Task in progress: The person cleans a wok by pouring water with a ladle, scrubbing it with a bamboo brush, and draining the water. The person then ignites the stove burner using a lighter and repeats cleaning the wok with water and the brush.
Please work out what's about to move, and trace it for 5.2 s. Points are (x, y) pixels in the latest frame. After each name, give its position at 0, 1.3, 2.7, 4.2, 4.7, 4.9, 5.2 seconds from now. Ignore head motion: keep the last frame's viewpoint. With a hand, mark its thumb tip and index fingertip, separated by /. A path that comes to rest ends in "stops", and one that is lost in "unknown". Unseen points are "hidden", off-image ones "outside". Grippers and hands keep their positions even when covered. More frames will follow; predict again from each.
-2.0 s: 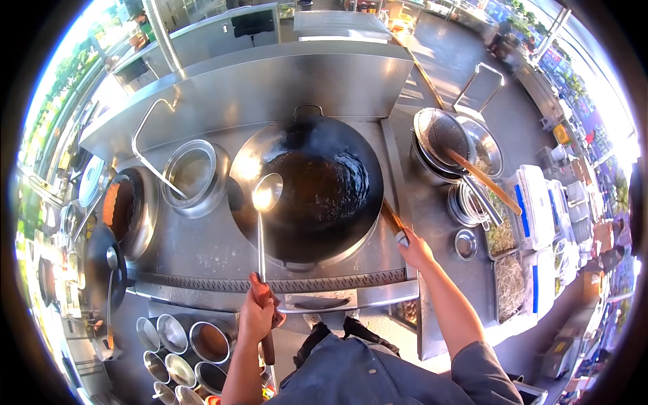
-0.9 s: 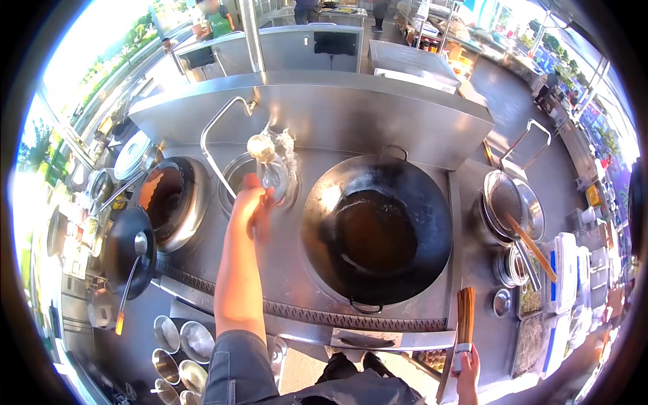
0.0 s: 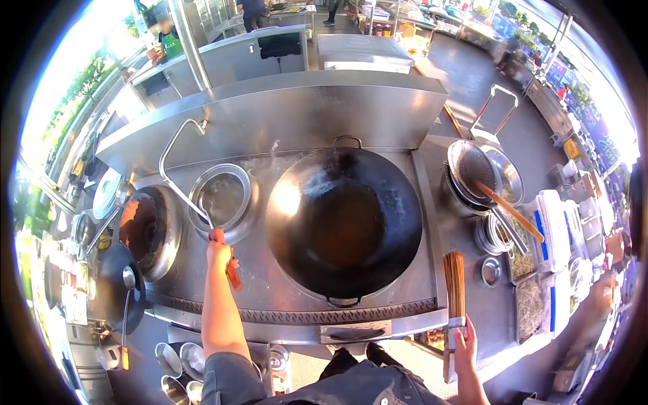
long steel ladle with brown grip: (211, 225) (261, 320) (256, 312) stops
bamboo wok brush: (456, 299) (387, 247) (344, 214) (324, 208) (327, 220) (372, 267) (334, 226)
dark red cloth: (225, 253) (280, 349) (263, 344) (345, 310) (350, 309) stops
left hand: (228, 245)/(226, 243) (280, 346)/(279, 342) (273, 350)/(268, 343) (337, 297)/(337, 301) (342, 300)/(339, 301) stops
right hand: (458, 329)/(466, 315) (405, 287)/(413, 262) (360, 232)/(358, 216) (339, 235)/(340, 217) (339, 243)/(341, 229) (401, 284)/(392, 267) (347, 247)/(348, 232)

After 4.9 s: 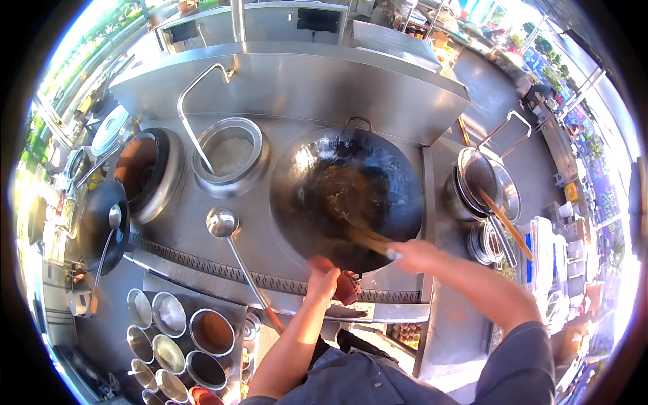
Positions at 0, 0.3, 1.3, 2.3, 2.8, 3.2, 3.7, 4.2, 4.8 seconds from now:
bamboo wok brush: (373, 241) (342, 194) (325, 217) (372, 188) (386, 205) (377, 235) (380, 242) (383, 234) (396, 249)
dark red cloth: (340, 281) (342, 283) (309, 307) (291, 324) (286, 324) (292, 323) (297, 320) (305, 320) (341, 281)
left hand: (336, 268)/(332, 267) (338, 270)/(333, 267) (305, 295)/(305, 287) (284, 316)/(285, 310) (280, 316)/(282, 311) (284, 315)/(281, 309) (289, 310)/(288, 303) (300, 310)/(301, 302) (336, 266)/(332, 268)
right hand: (398, 263)/(391, 246) (351, 217)/(354, 204) (335, 231)/(337, 220) (381, 208)/(382, 194) (403, 222)/(399, 210) (400, 255)/(393, 240) (402, 259)/(394, 242) (406, 253)/(400, 239) (409, 277)/(407, 258)

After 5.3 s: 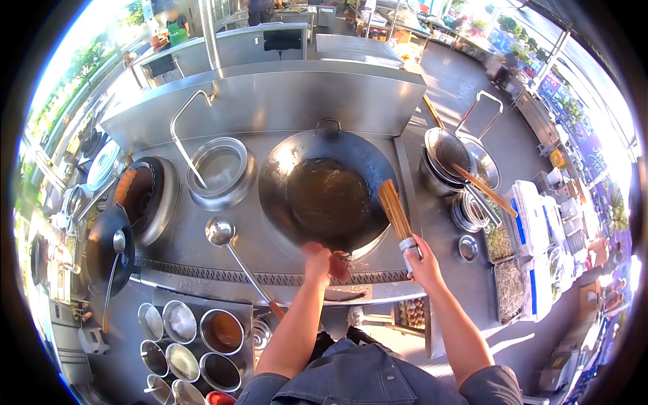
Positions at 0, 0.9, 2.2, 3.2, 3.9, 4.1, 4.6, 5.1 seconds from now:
large black two-handled wok: (328, 191) (324, 216) (357, 207) (326, 191) stops
bamboo wok brush: (399, 223) (386, 284) (386, 287) (408, 273) (415, 271) (417, 272) (407, 255) (412, 250)
dark red cloth: (333, 262) (318, 306) (365, 310) (330, 264) (277, 310) (276, 308) (277, 309) (423, 301)
left hand: (328, 253)/(328, 250) (324, 300)/(315, 288) (389, 304)/(370, 291) (325, 250)/(323, 251) (252, 303)/(274, 299) (259, 300)/(270, 293) (262, 298)/(268, 294) (303, 296)/(301, 301)
right hand: (407, 251)/(413, 237) (408, 291)/(394, 294) (407, 289)/(398, 293) (423, 281)/(418, 277) (422, 272)/(414, 278) (422, 273)/(414, 279) (398, 282)/(411, 259) (421, 295)/(424, 290)

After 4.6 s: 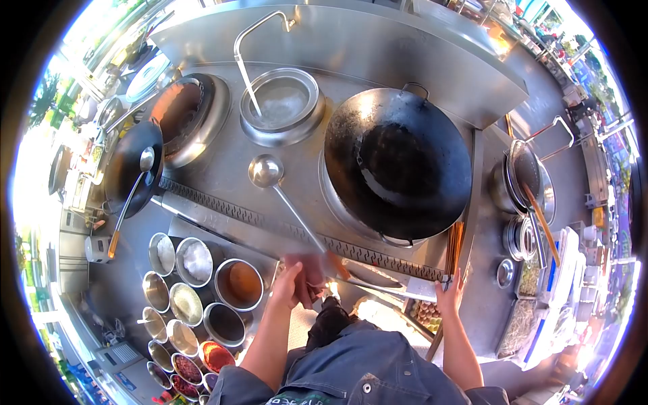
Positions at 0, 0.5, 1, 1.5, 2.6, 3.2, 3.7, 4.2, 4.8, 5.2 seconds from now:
long steel ladle with brown grip: (298, 217) (298, 217) (286, 217) (249, 146) (259, 118) (317, 91) (268, 139) (281, 185) (257, 162) (273, 135)
dark red cloth: (309, 276) (456, 314) (473, 318) stops
left hand: (298, 263)/(305, 259) (342, 271)/(337, 275) (314, 253)/(313, 249) (254, 176)/(248, 167) (262, 145)/(254, 136) (319, 118)/(313, 115) (264, 156)/(266, 158) (277, 256)/(280, 237) (260, 217)/(248, 195) (271, 152)/(272, 154)
right hand: (438, 285)/(459, 267) (455, 309)/(459, 304) (454, 335)/(460, 334) (449, 337)/(456, 334) (444, 331)/(451, 328) (446, 326)/(451, 323) (444, 326)/(449, 323) (442, 315)/(447, 308) (441, 315)/(445, 308) (444, 328)/(449, 322)

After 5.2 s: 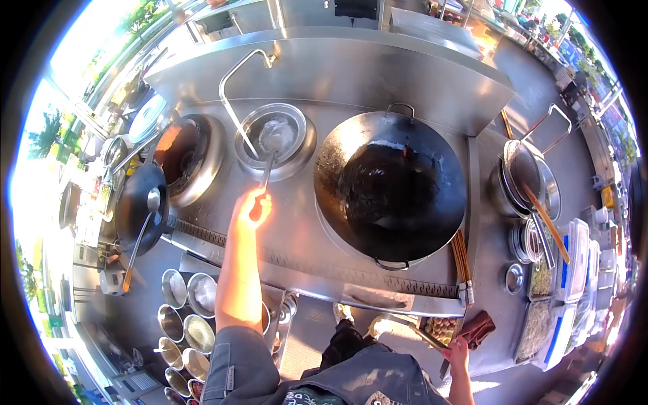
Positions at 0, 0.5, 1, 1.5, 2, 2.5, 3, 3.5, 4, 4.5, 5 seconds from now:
long steel ladle with brown grip: (267, 172) (230, 239) (265, 272) (245, 189) (267, 181) (316, 245) (257, 233) (265, 236) (247, 198) (273, 178) (267, 254)
bamboo wok brush: (463, 267) (463, 267) (462, 266) (467, 273) (492, 258) (425, 230) (418, 210) (358, 174) (375, 191) (383, 211) (408, 219)
left hand: (264, 191)/(265, 193) (230, 281)/(232, 273) (283, 344)/(270, 326) (253, 227)/(246, 213) (259, 207)/(260, 210) (314, 310)/(309, 286) (280, 313)/(265, 287) (279, 305)/(268, 283) (256, 246)/(246, 234) (262, 200)/(261, 200) (235, 286)/(246, 278)
right hand: (453, 343)/(458, 336) (469, 315)/(480, 306) (463, 299)/(481, 285) (466, 300)/(468, 296) (484, 294)/(477, 290) (446, 254)/(447, 230) (434, 229)/(429, 210) (372, 196)/(375, 184) (390, 211)/(392, 198) (395, 227)/(396, 214) (421, 232)/(421, 218)

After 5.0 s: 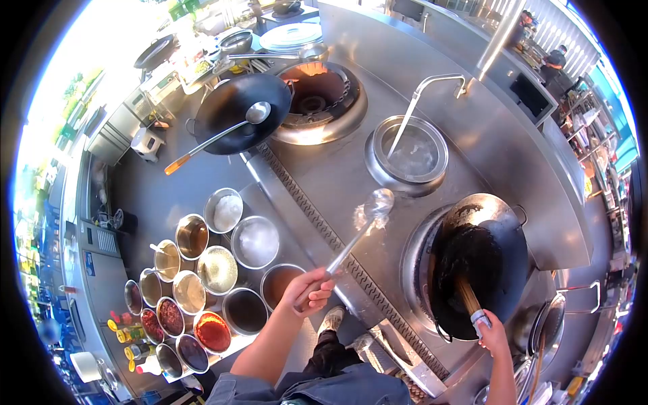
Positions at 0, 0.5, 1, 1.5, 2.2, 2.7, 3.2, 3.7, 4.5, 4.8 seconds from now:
large black two-handled wok: (478, 265) (478, 265) (478, 265) (478, 265) (478, 281) (476, 305) (465, 322) (475, 321) (485, 317) (477, 297)
long steel ladle with brown grip: (346, 250) (358, 256) (357, 275) (352, 265) stops
bamboo wok brush: (472, 305) (491, 270) (488, 258) (471, 287) (479, 390) (463, 391) (445, 398) (440, 397) (444, 401) outside
left hand: (322, 271)/(338, 272) (346, 302)/(346, 286) (348, 325)/(347, 308) (404, 329)/(406, 325) (444, 327)/(445, 339) (436, 365)/(434, 375) (423, 403)/outside outside (448, 387)/(437, 393) (444, 335)/(444, 346)
right hand: (480, 323)/(484, 312) (494, 291)/(498, 284) (487, 281)/(492, 273) (470, 305)/(477, 292) outside/(469, 400) outside/(455, 398) outside/(433, 404) outside/(429, 402) outside outside

